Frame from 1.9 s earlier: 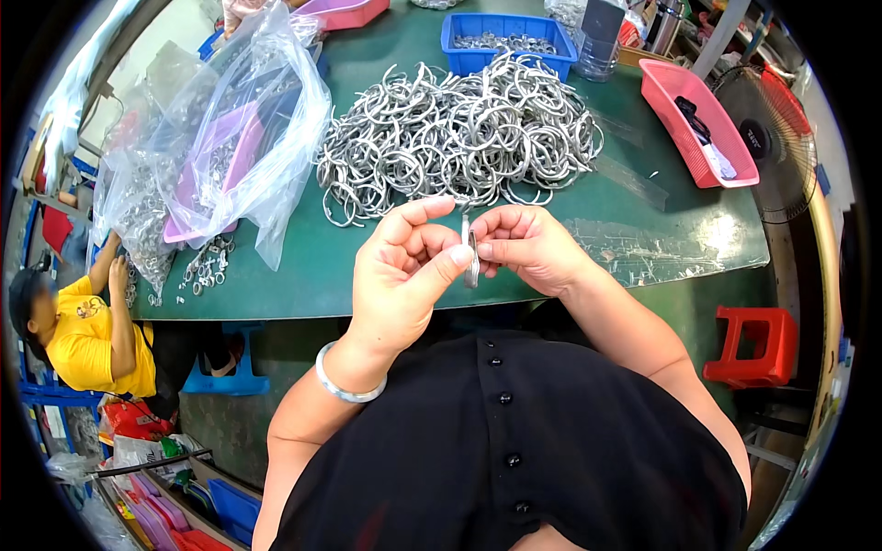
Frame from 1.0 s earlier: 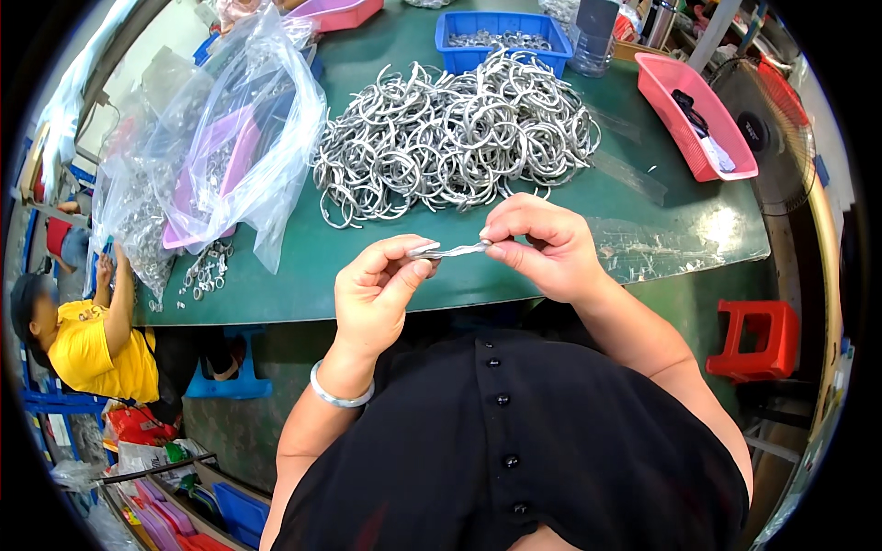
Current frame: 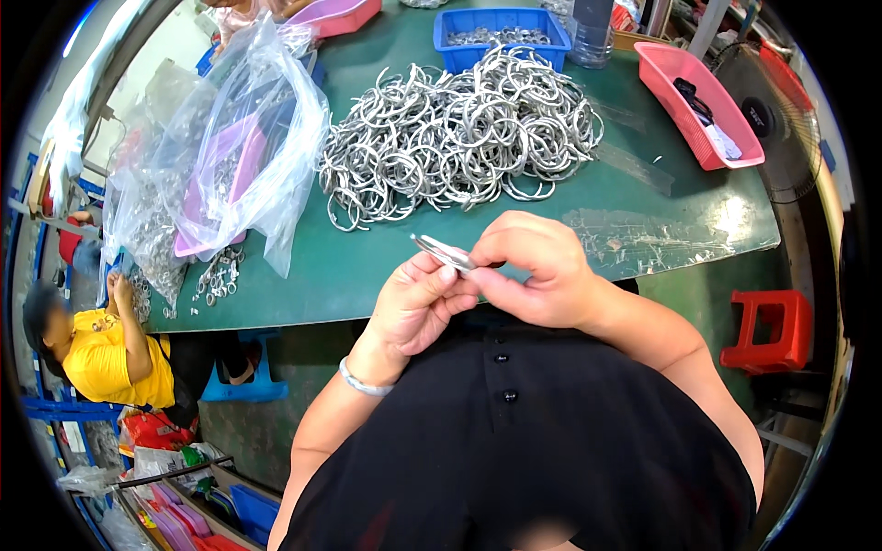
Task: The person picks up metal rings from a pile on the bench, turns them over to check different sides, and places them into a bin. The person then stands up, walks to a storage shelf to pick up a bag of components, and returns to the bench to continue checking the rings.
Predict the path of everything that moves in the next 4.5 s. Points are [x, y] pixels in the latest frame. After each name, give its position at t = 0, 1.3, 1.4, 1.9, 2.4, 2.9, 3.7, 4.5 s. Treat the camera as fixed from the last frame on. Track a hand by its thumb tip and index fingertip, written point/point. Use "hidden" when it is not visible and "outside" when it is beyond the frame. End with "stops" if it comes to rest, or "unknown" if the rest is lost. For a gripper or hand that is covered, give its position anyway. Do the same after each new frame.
twisted silver open ring: [442, 253] [622, 200] stops
knotted silver open ring: hidden [507, 91] [506, 90] [513, 98] [472, 220] [462, 231] [468, 246] [490, 241]
right hand: [479, 275]/[480, 264] [528, 96]/[518, 87] [529, 88]/[520, 79] [531, 85]/[526, 76] [514, 246]/[512, 234] [497, 255]/[502, 240] [507, 253]/[505, 237] [497, 252]/[483, 217]

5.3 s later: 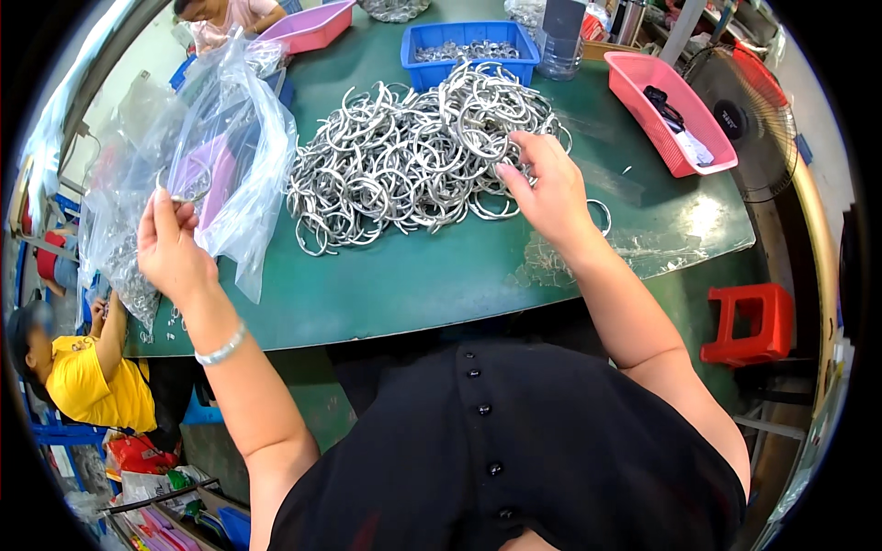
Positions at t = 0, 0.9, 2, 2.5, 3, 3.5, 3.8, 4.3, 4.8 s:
smooth silver open ring: hidden [476, 125] [477, 121] [485, 149] [448, 233] [442, 249] [443, 248] [459, 253] [434, 250]
left hand: [167, 190]/[172, 186] [367, 231]/[373, 222] [395, 253]/[399, 242] [422, 233]/[432, 224] [413, 235]/[429, 229] [411, 254]/[420, 228] [413, 263]/[415, 232] [437, 281]/[434, 259] [391, 246]/[404, 253]
right hand: [506, 167]/[514, 146] [507, 118]/[504, 128] [495, 143]/[496, 134] [506, 184]/[507, 172] [482, 248]/[474, 212] [480, 255]/[477, 238] [486, 252]/[481, 235] [489, 241]/[476, 233] [476, 243]/[466, 251]

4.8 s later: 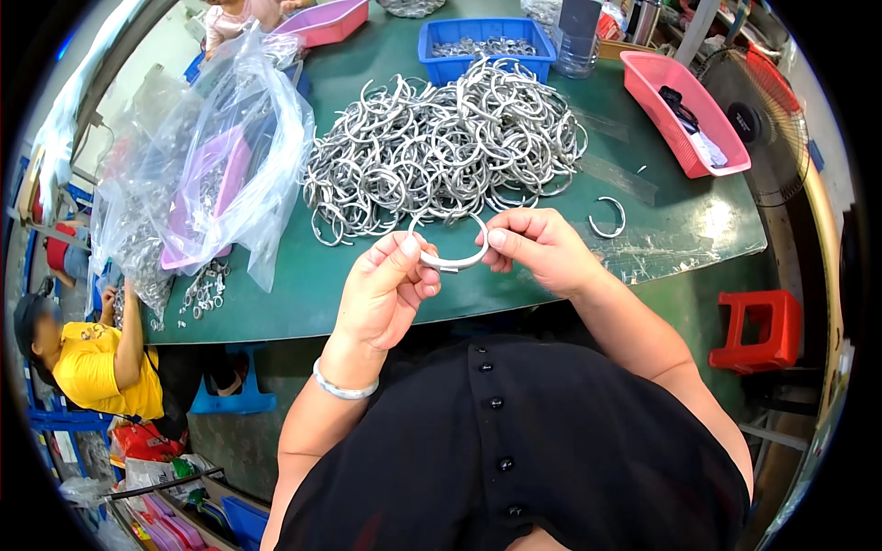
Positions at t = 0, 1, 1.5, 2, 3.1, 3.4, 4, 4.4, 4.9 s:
smooth silver open ring: [449, 242] [198, 341] [210, 323] [203, 354] [156, 330] [172, 322] [185, 339] [232, 360] [248, 411]
left hand: [406, 237]/[419, 245] [203, 340]/[208, 340] [226, 338]/[223, 337] [201, 362]/[200, 359] [153, 350]/[149, 335] [159, 336]/[160, 327] [167, 338]/[170, 335] [218, 352]/[220, 346] [236, 406]/[233, 396]
right hand: [492, 236]/[481, 244] [479, 280]/[472, 269] [490, 269]/[483, 264] [490, 266]/[485, 262] [497, 250]/[492, 249] [498, 250]/[493, 248] [497, 252]/[493, 250] [494, 256]/[489, 254] [487, 272]/[480, 268]

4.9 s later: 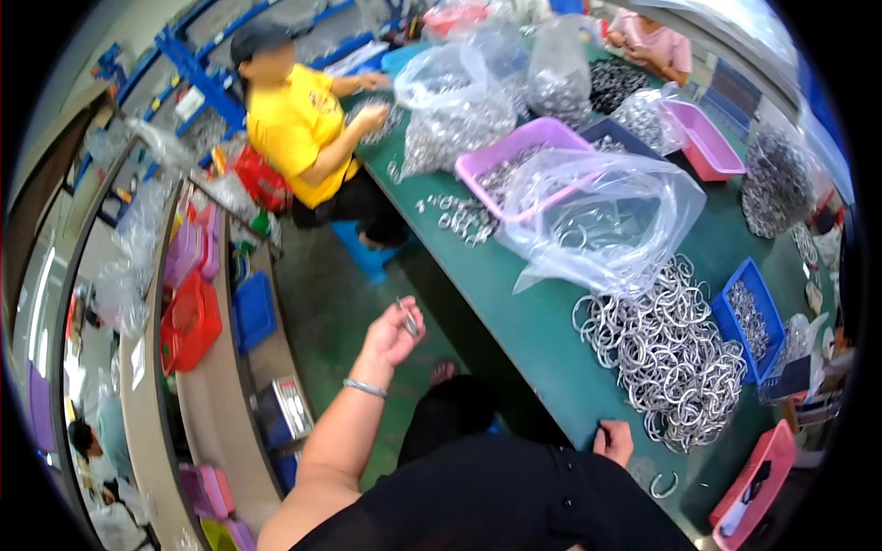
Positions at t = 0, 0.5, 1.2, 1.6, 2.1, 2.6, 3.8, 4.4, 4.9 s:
smooth silver open ring: [408, 318] [216, 278] [160, 251] [171, 173] [219, 146] [254, 124] [271, 69] hidden hidden
left hand: [405, 306]/[411, 299] [214, 265]/[222, 245] [162, 238]/[172, 222] [176, 166]/[184, 154] [225, 139]/[226, 137] [256, 119]/[260, 118] [254, 90]/[256, 91] [242, 126]/[243, 130] [245, 128]/[246, 132]
right hand: [605, 431]/[605, 426] [491, 296]/[501, 283] [502, 292]/[515, 279] [434, 223]/[447, 214] [384, 178]/[396, 173] [367, 164]/[377, 163] [271, 67]/[270, 69] [280, 62]/[282, 63] [278, 64]/[280, 65]

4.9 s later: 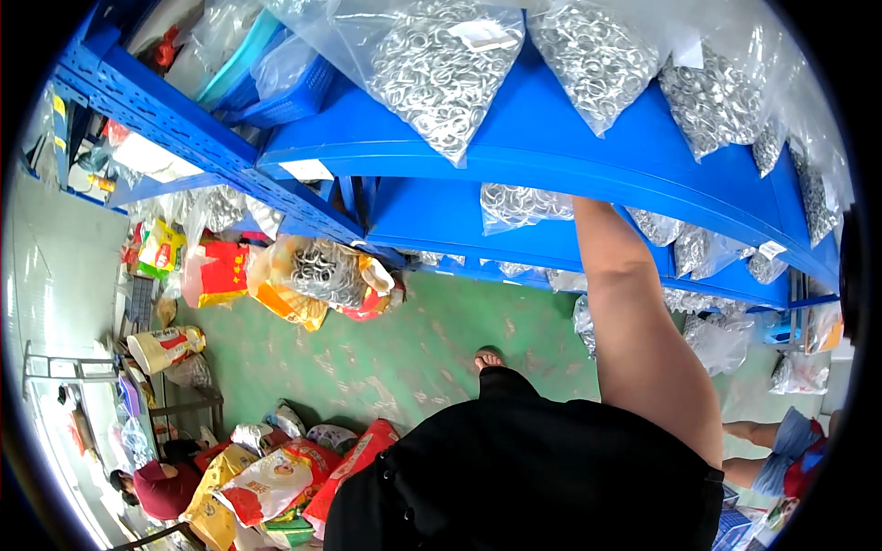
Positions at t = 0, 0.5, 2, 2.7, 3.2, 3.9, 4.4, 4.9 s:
left hand: [360, 448]/[359, 447] [383, 502]/[384, 497] outside outside outside outside outside outside
right hand: [576, 131]/[577, 132] [548, 160]/[550, 156] outside outside outside outside outside outside

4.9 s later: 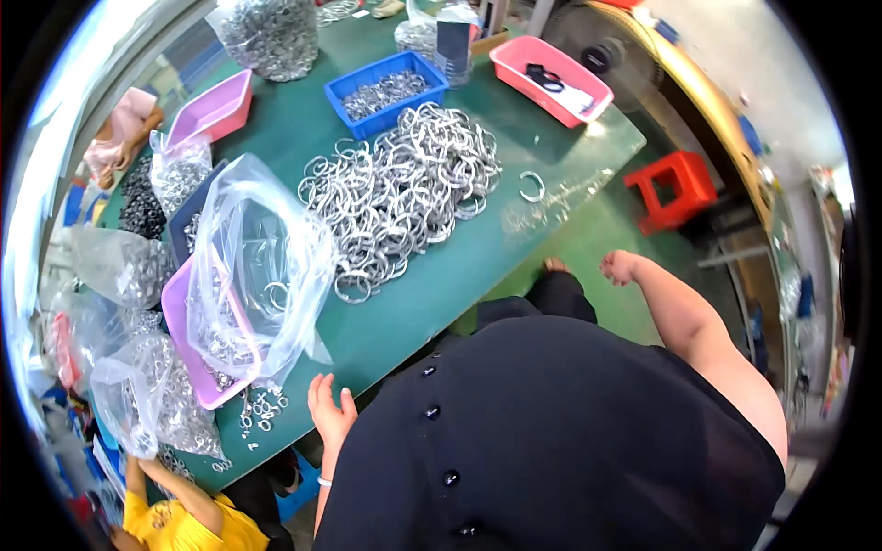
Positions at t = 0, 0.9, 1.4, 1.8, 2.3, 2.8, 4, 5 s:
thin silver open ring: hidden hidden hidden hidden hidden hidden [456, 196] [454, 237]
left hand: [343, 391]/[328, 377] [377, 335]/[343, 332] [372, 335]/[339, 331] [370, 325]/[338, 322] [368, 310]/[335, 310] [371, 310]/[346, 311] [406, 309]/[393, 303] [445, 251]/[451, 250]
right hand: [603, 276]/[601, 275] [541, 334]/[539, 334] [548, 339]/[544, 339] [535, 322]/[530, 320] [517, 293]/[509, 284] [510, 205]/[500, 187] [469, 193]/[464, 187] [497, 225]/[483, 214]

